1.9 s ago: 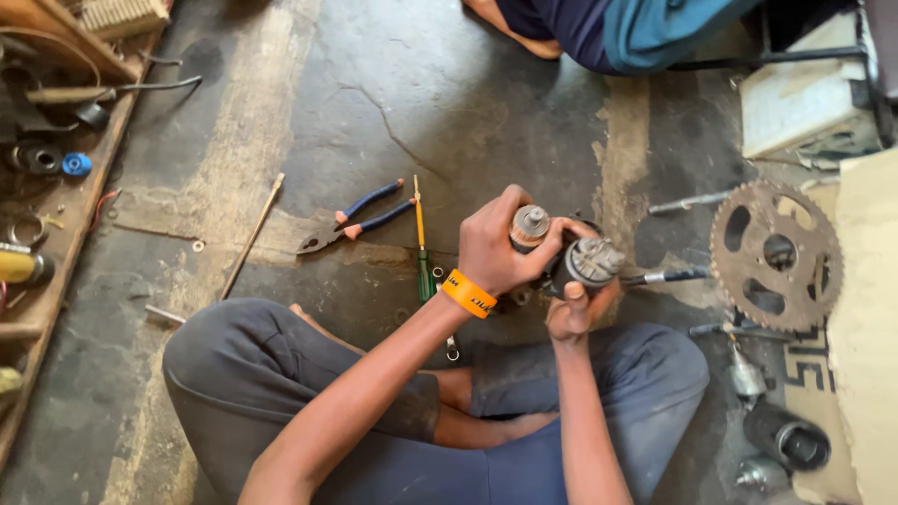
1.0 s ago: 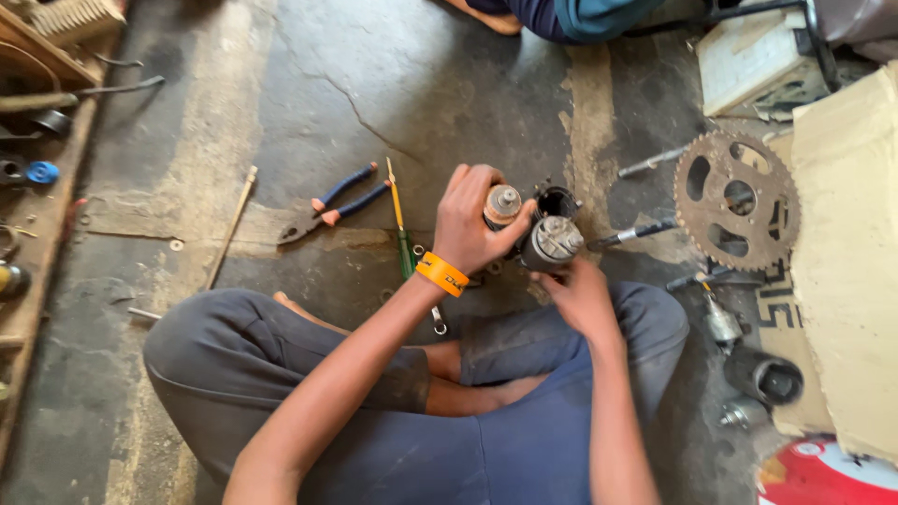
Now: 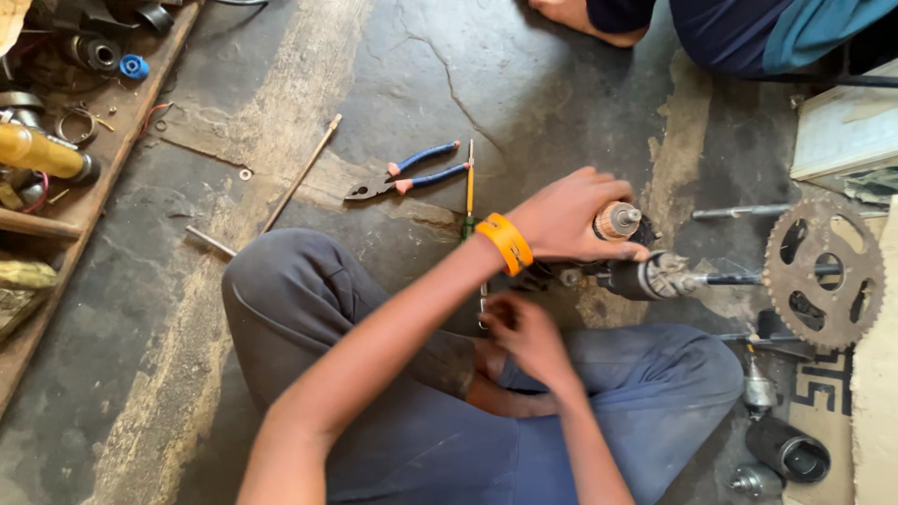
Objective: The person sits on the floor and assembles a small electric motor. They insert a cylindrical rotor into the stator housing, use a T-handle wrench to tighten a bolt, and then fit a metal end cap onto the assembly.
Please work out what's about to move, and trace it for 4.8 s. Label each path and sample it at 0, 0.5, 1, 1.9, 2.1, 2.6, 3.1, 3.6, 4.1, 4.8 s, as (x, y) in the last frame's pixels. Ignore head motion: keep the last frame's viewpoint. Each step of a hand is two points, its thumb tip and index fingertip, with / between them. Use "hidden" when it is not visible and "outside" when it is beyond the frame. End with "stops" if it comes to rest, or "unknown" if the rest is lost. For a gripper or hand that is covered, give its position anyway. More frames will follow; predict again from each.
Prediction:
cylindrical metal solenoid: (645, 276) (645, 276) (645, 276) (644, 273) (653, 278) (767, 292) (750, 286) (733, 352) (618, 367) (561, 345)
left hand: (642, 255)/(625, 208) (472, 49)/(465, 53) (499, 79)/(494, 84) (580, 275)/(598, 198) (582, 275)/(600, 202) (584, 274)/(600, 200) (586, 261)/(597, 186) (590, 268)/(606, 174) (588, 411)/(641, 349) (546, 387)/(568, 320)
right hand: (486, 319)/(488, 309) (392, 210)/(390, 196) (392, 204)/(392, 181) (616, 306)/(656, 243) (613, 288)/(651, 240) (845, 308)/(760, 251) (803, 289)/(721, 246) (757, 324)/(686, 324) (610, 322)/(568, 323) (564, 319)/(501, 332)

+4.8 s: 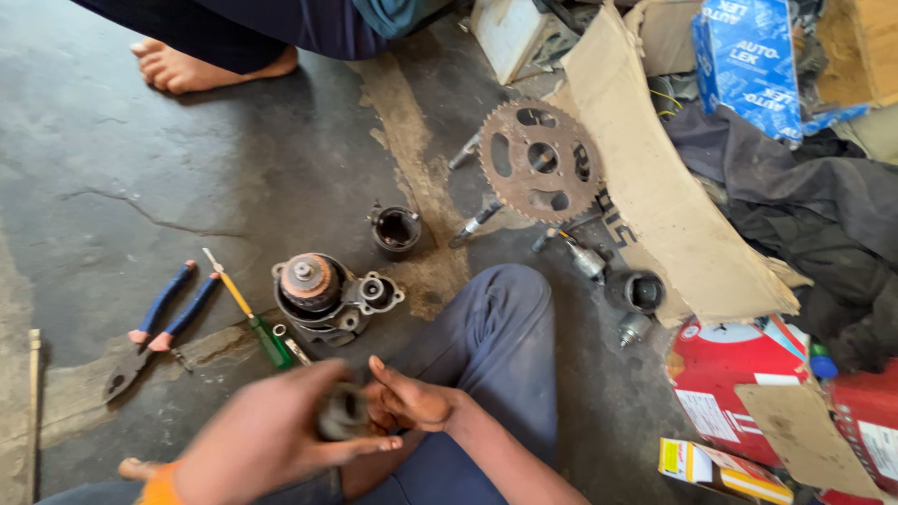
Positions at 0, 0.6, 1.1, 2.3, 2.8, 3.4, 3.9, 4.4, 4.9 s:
cylindrical metal solenoid: (342, 412) (168, 375) (180, 367) hidden (116, 403) stops
small metal solenoid plunger: (373, 289) (373, 289) (373, 289) (373, 289) (365, 294) (368, 300) (401, 277) (274, 327) (188, 361)
left hand: (364, 453)/(354, 371) (204, 385)/(158, 364) (204, 375)/(161, 338) (158, 339)/(140, 342) (195, 316)/(153, 306) (335, 327)/(268, 274) (339, 326)/(271, 271) (332, 404)/(312, 373) (235, 324)/(234, 319)
right hand: (380, 350)/(337, 407) (395, 338)/(349, 401) (382, 345)/(346, 397) (367, 323)/(351, 282) (365, 318)/(351, 290) (371, 325)/(351, 294) (408, 301)/(391, 264) (352, 372)/(346, 381) (326, 380)/(317, 390)

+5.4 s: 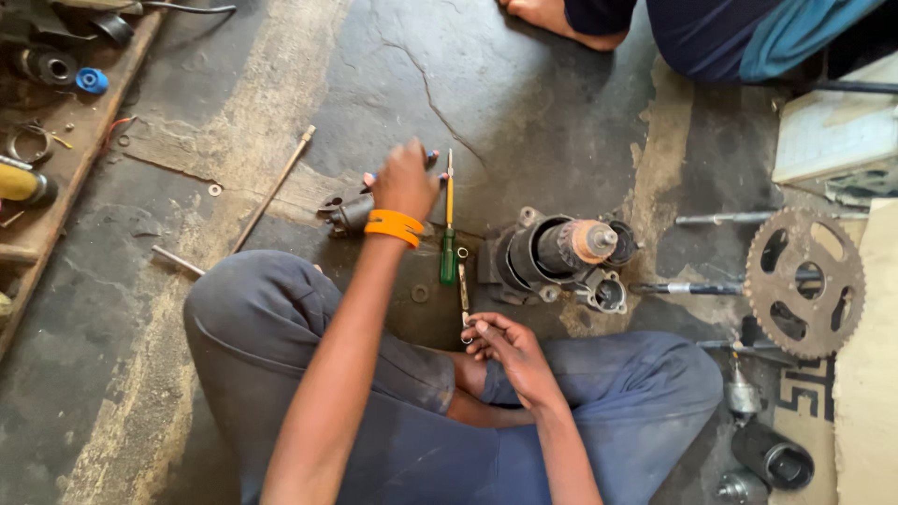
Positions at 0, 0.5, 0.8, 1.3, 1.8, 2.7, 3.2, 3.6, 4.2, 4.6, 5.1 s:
small black rubber block: hidden hidden hidden hidden hidden hidden hidden (597, 279) (636, 332) (477, 332) hidden
left hand: (430, 170)/(420, 161) (490, 174)/(477, 166) (528, 196)/(518, 182) (560, 251)/(548, 197) (567, 287)/(570, 214) (554, 294)/(566, 217) (555, 294)/(570, 220) (553, 293)/(569, 223) (556, 291)/(568, 207) (530, 191)/(467, 77) (513, 194)/(492, 109)
right hand: (483, 324)/(468, 323) (576, 410)/(556, 392) (658, 305)/(659, 273) (608, 298)/(618, 249) (580, 284)/(602, 262) (601, 296)/(590, 277) (600, 290)/(594, 273) (625, 299)/(616, 270) (647, 354)/(620, 327) (473, 344)/(473, 325) (388, 264)/(392, 237)

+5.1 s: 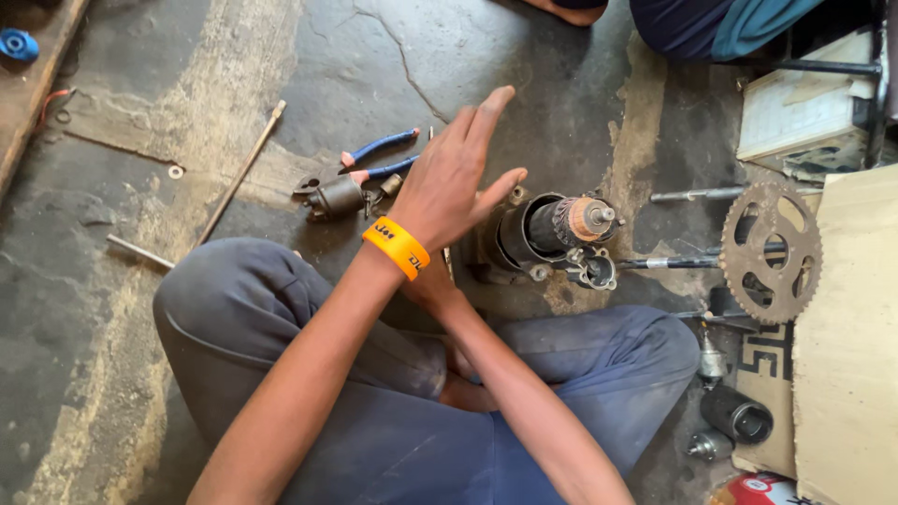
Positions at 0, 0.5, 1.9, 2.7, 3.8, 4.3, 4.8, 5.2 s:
armature rotor with copper commutator and pinion: (572, 223) (572, 223) (577, 205) (573, 166) (594, 341) (587, 281) (542, 254) (558, 264)
left hand: (521, 175)/(502, 85) (550, 200)/(531, 138) (597, 244)/(593, 176) (611, 187)/(587, 130) (603, 438)/(629, 304) (637, 335)/(619, 266) (580, 228)/(576, 202) (598, 245)/(592, 224)
right hand: (380, 249)/(383, 222) (466, 322)/(458, 303) (552, 270)/(581, 239) (563, 271)/(589, 238) (618, 412)/(644, 351) (612, 353)/(634, 319) (537, 352)/(514, 330) (551, 364)/(520, 340)

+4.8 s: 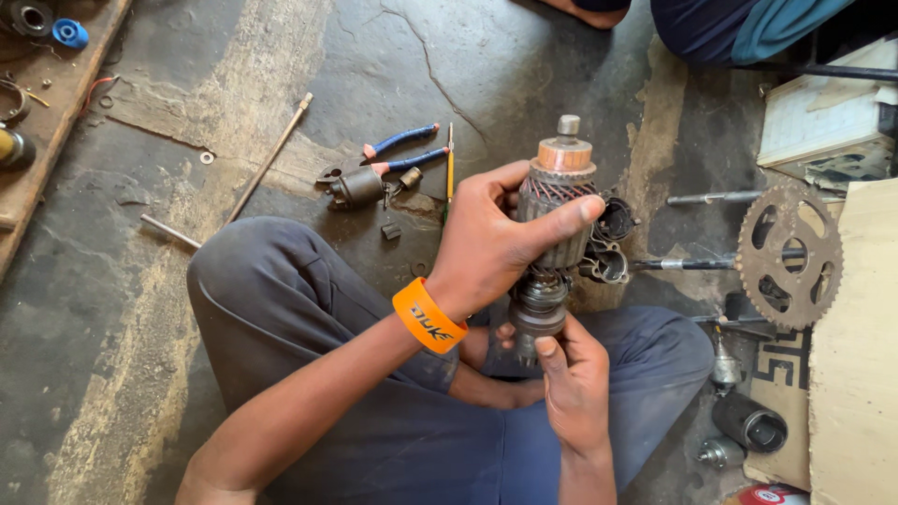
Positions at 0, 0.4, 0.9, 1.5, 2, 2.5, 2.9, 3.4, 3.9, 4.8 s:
armature rotor with copper commutator and pinion: (553, 241) (568, 251) (556, 254) (563, 360) (534, 383) (553, 336) (546, 335) (530, 332) (545, 343) (541, 390)
left hand: (591, 211)/(588, 187) (609, 225)/(603, 209) (601, 228)/(597, 203) (622, 386)/(604, 275) (606, 334)/(551, 311) (562, 361)/(568, 295) (584, 367)/(550, 265) (585, 340)/(547, 275) (596, 364)/(569, 281) (591, 386)/(577, 358)
right hand: (543, 341)/(522, 321) (557, 352)/(527, 330) (537, 355)/(519, 322) (641, 353)/(601, 315) (601, 325)/(561, 327) (589, 320)/(555, 327) (580, 319)/(540, 324) (573, 324)/(536, 318) (587, 340)/(539, 318) (559, 468)/(524, 445)

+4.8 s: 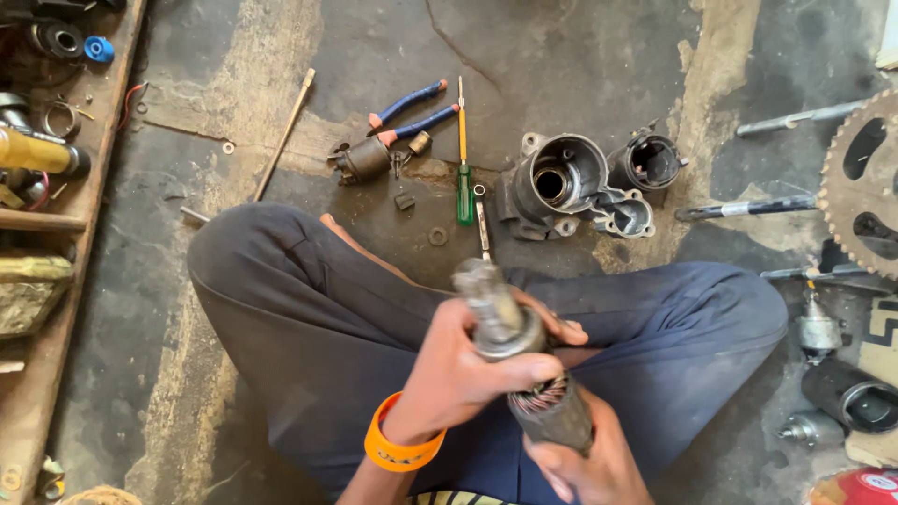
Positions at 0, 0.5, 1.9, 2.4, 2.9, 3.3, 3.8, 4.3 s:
armature rotor with copper commutator and pinion: (528, 368) (541, 366) (480, 223) (460, 202) (457, 197) (460, 198) (459, 209) (467, 196)
cast aluminium motor end housing: (571, 182) (571, 182) (571, 182) (571, 182) (571, 182) (571, 182) (621, 170) (745, 218)
left hand: (554, 372)/(555, 336) (555, 350)/(559, 328) (514, 198)/(475, 218) (488, 184)/(451, 198) (480, 180)/(448, 187) (481, 177)/(448, 183) (475, 180)/(439, 189) (490, 168)/(457, 172)
right hand: (548, 451)/(532, 419) (576, 454)/(541, 411) (471, 308)/(468, 279) (476, 290)/(473, 269) (474, 295)/(467, 281) (628, 251)/(685, 194) (624, 233)/(691, 202) (769, 315)/outside

